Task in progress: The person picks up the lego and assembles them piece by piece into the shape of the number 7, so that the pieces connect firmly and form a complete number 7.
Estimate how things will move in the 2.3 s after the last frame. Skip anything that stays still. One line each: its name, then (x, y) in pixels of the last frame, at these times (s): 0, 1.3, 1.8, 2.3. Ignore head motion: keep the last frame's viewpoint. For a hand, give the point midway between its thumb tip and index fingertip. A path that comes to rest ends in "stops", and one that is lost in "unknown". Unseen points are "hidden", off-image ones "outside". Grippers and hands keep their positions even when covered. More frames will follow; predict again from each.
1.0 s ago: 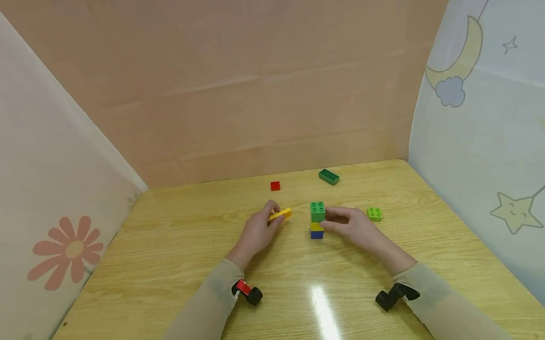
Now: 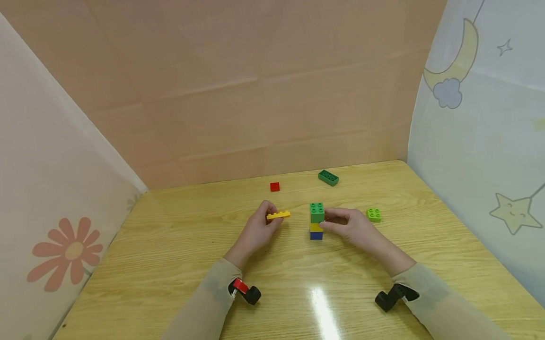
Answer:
flat yellow 2x4 lego plate: (278, 214) (280, 206) (287, 199) (296, 196)
left hand: (283, 218) (286, 207) (291, 198) (300, 193)
right hand: (326, 220) (325, 217) (326, 218) (326, 207)

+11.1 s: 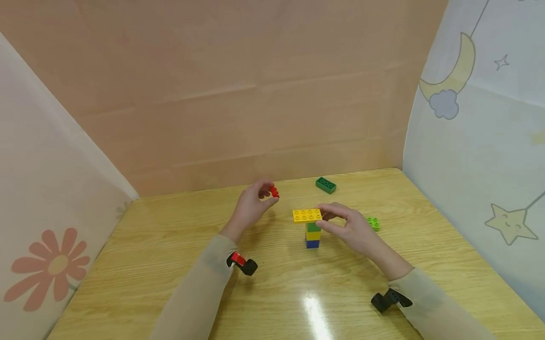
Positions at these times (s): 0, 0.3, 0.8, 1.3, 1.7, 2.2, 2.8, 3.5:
small red lego piece: (274, 192) (275, 193) (275, 195) (278, 198) (279, 205) (284, 210) (287, 216) (287, 216)
left hand: (280, 193) (280, 195) (283, 194) (284, 201) (287, 208) (293, 214) (296, 219) (298, 219)

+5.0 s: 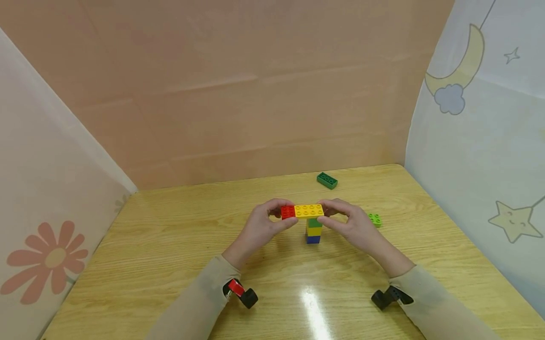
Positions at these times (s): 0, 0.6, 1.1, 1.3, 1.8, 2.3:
right hand: (323, 213) (322, 213) (323, 213) (324, 212) (341, 200) (345, 184)

